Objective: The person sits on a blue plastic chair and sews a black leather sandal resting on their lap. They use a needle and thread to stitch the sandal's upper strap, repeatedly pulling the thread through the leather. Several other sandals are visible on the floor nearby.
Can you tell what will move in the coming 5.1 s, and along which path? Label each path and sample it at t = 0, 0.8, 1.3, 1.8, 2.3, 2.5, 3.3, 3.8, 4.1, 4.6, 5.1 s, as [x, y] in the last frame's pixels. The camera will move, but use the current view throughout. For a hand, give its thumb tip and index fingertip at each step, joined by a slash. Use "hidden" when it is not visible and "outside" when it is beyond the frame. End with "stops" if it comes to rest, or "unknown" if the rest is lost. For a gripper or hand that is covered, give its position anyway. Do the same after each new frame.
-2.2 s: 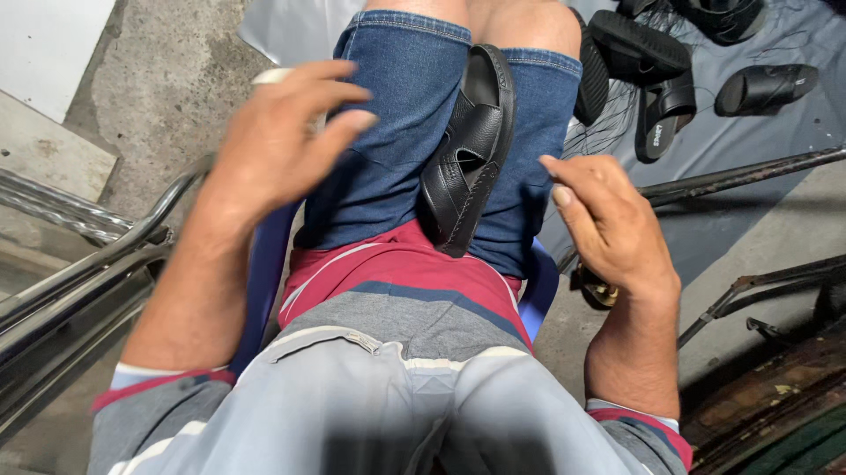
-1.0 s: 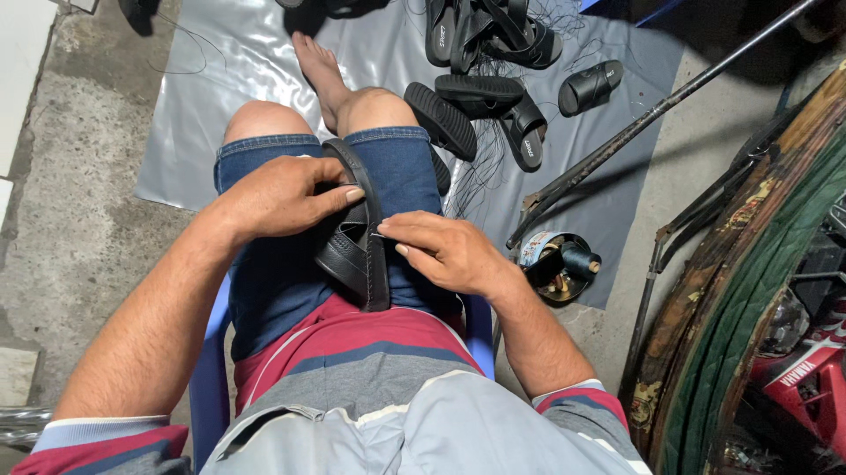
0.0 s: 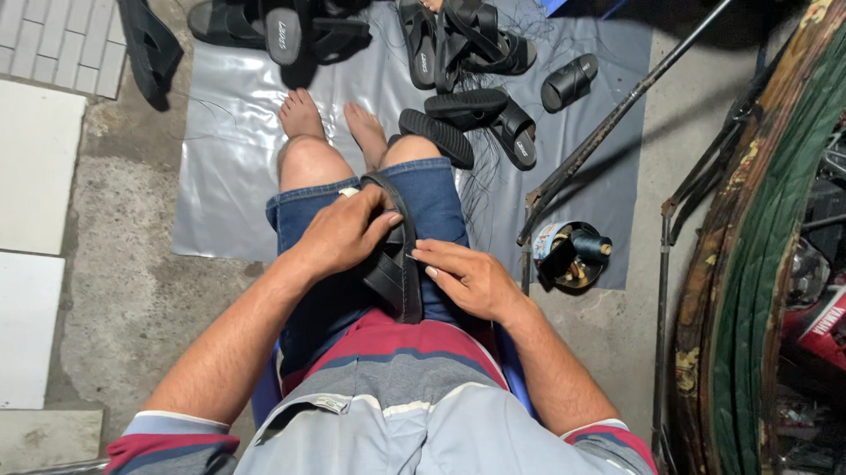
black leather sandal: [394, 251] [398, 258] [407, 230] [407, 230] [377, 245] [373, 240] stops
stitching awl with brass handle: [412, 259] [419, 261] [420, 264] [418, 269] [414, 233] [407, 232] [397, 237] [401, 237] [405, 233] hidden hidden
left hand: [399, 215]/[389, 211] [381, 224]/[382, 199] [375, 265]/[388, 205] [382, 270]/[385, 210] [381, 276]/[371, 274] [382, 262]/[365, 251] [380, 256]/[370, 218] [398, 257]/[381, 213] [411, 250]/[395, 208] [386, 231]/[378, 236] [387, 234]/[388, 237]
right hand: [430, 269]/[413, 252] [432, 271]/[419, 256] [397, 266]/[403, 260] [395, 270]/[400, 260] [436, 241]/[416, 225] [431, 239]/[412, 228] [428, 242]/[399, 231] [425, 245]/[403, 231] [425, 242]/[408, 230] [432, 243]/[409, 227] [423, 241]/[405, 233]

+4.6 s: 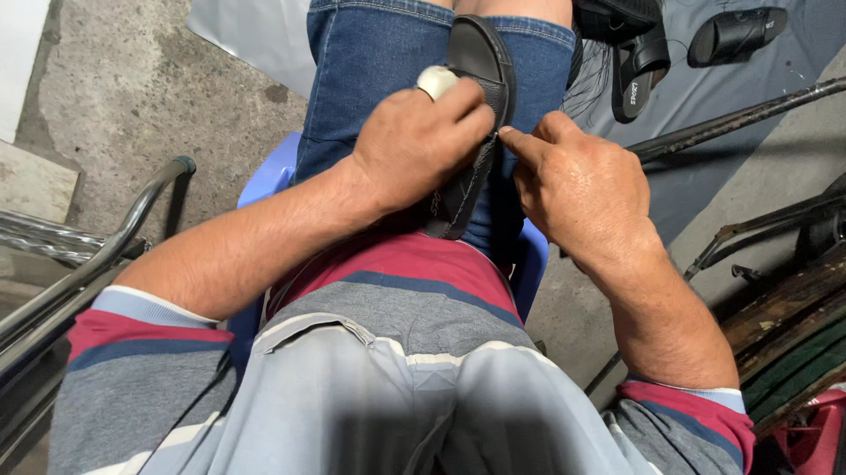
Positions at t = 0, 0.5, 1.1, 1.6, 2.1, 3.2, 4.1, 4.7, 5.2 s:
black leather sandal: [476, 129] [481, 125] [483, 124] [483, 124] [468, 126] [477, 116] [462, 123] [457, 119] [458, 126]
stitching awl with brass handle: hidden hidden hidden hidden hidden [566, 165] [538, 146] [521, 133] [536, 160]
black sewing thread: hidden hidden hidden hidden [454, 137] [511, 153] [511, 150] [511, 148] [478, 139]
left hand: [480, 121]/[467, 123] [482, 126]/[480, 131] [432, 153]/[442, 134] [469, 195]/[478, 189] [448, 155]/[439, 128] [486, 155]/[490, 146] [451, 187]/[467, 169] [442, 280]/[463, 292] [448, 154]/[449, 126]
right hand: [526, 165]/[507, 130] [518, 158]/[500, 136] [510, 144]/[500, 137] [509, 139]/[505, 136] [512, 135]/[499, 129] [521, 182]/[515, 122] [775, 127]/[781, 78] [491, 117]/[487, 112] [499, 139]/[497, 131]

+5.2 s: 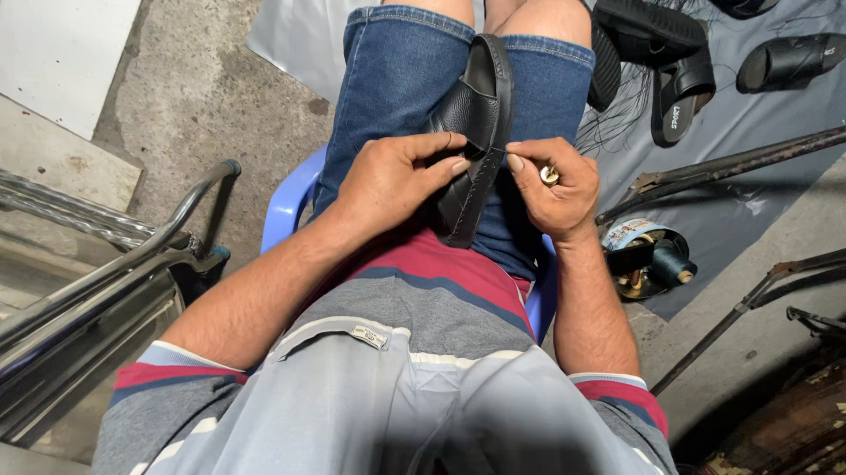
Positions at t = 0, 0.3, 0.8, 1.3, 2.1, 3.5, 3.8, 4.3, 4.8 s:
stitching awl with brass handle: [549, 173] [545, 179] [529, 148] [508, 138] [509, 140] hidden hidden hidden hidden
black sewing thread: [492, 150] [490, 154] hidden hidden hidden hidden [456, 150] [472, 165] hidden
left hand: [462, 163]/[465, 137] [448, 168]/[464, 146] [428, 151]/[419, 77] [484, 169]/[499, 83] [490, 163]/[503, 75] [500, 168]/[508, 77] [436, 164]/[439, 127] [463, 203]/[468, 203] [464, 162]/[460, 130]
right hand: [513, 151]/[511, 143] [511, 155]/[509, 144] [556, 171]/[534, 142] [547, 157]/[514, 133] [547, 159]/[514, 135] [515, 147]/[519, 141] [517, 151]/[513, 137] [525, 149]/[513, 137] [531, 143]/[516, 136]

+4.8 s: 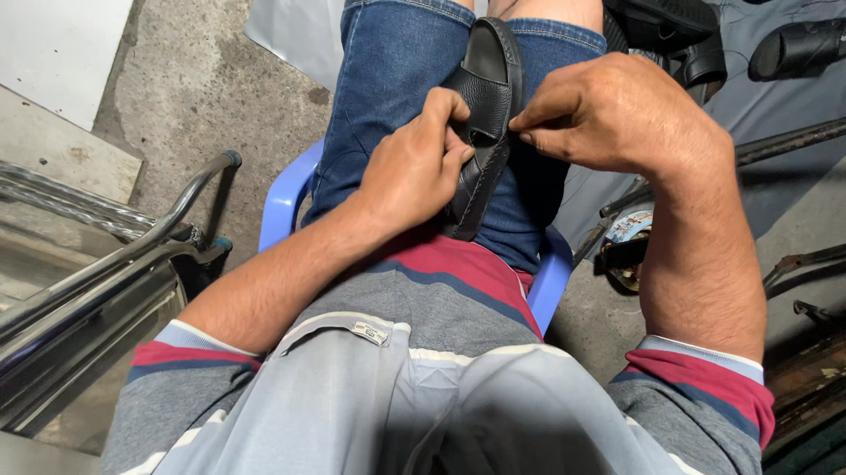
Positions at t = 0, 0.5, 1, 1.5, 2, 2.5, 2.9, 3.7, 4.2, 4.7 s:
stitching awl with brass handle: hidden hidden hidden [592, 182] [535, 160] [551, 150] [564, 142] [559, 151] [560, 146] [559, 153]
black sewing thread: hidden hidden hidden hidden [496, 142] [507, 136] [516, 131] [507, 139] [515, 131] [505, 137]
left hand: [464, 152]/[460, 119] [485, 149]/[480, 125] [475, 137]/[505, 99] [511, 141]/[517, 131] [488, 169]/[495, 162] [459, 172]/[473, 137] [441, 179]/[461, 184] [219, 67]/[185, 42] [424, 188]/[437, 199] [473, 174]/[453, 142]
right hand: [534, 133]/[518, 125] [530, 131]/[527, 127] [612, 139]/[578, 92] [548, 183]/[543, 118] [515, 159]/[517, 150] unknown

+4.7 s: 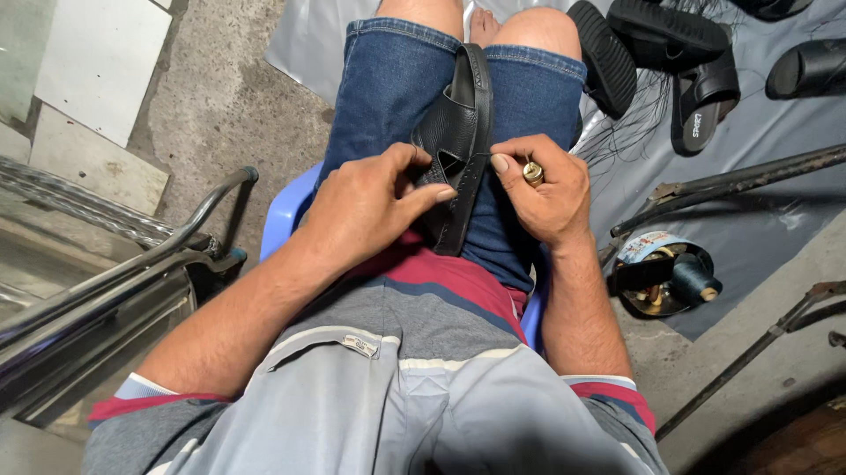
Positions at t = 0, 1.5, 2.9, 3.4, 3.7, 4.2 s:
black leather sandal: [455, 148] [462, 154] [466, 162] [464, 145] stops
stitching awl with brass handle: [533, 172] [497, 156] hidden hidden hidden hidden
black sewing thread: [478, 156] hidden hidden hidden [434, 173] [481, 177]
left hand: [446, 191]/[429, 160] [486, 131]/[478, 109] [513, 127]/[493, 124] [460, 156]/[461, 104] [399, 195]/[406, 178] [470, 194]/[480, 186]
right hand: [498, 153]/[495, 147] [535, 184]/[505, 152] [513, 177]/[499, 144] [496, 164]/[501, 147] [511, 167]/[493, 150] [511, 157]/[500, 148]

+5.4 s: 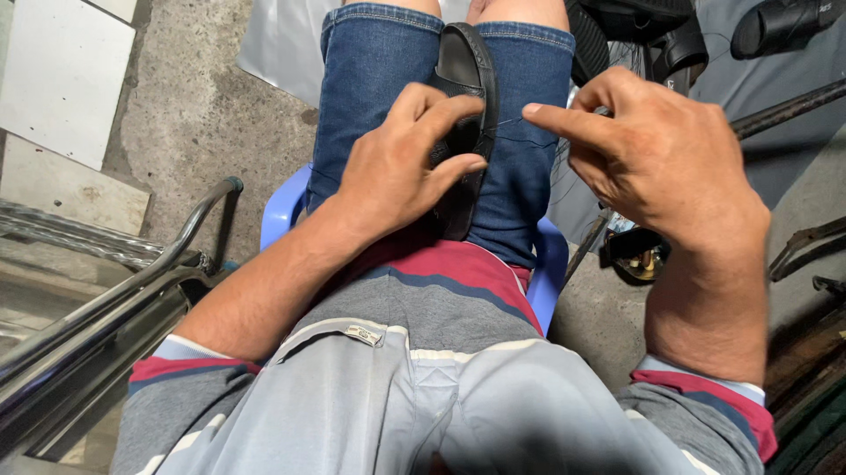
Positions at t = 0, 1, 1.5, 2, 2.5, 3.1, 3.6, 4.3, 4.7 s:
black leather sandal: [467, 132] [462, 124] [456, 129] [456, 129] [453, 134] [449, 137] [458, 117] stops
stitching awl with brass handle: hidden hidden [543, 125] [549, 142] [544, 140] [540, 151] [536, 205] [487, 125] [487, 121]
black sewing thread: [510, 124] hidden hidden [453, 167] [487, 128] hidden hidden hidden hidden
left hand: [476, 161]/[476, 104] [457, 175]/[458, 162] [426, 225]/[445, 236] [437, 171]/[440, 153] [438, 175]/[457, 147] [427, 165]/[419, 89] [467, 158]/[471, 78] [472, 154]/[470, 65] [472, 155]/[471, 67]
right hand: [577, 139]/[535, 108] [823, 114]/[807, 115] [505, 106]/[500, 96] [513, 117]/[512, 110] [509, 114]/[508, 106] [555, 163]/[534, 133] [587, 214]/[549, 201] [527, 138]/[493, 120] [528, 135]/[494, 117]

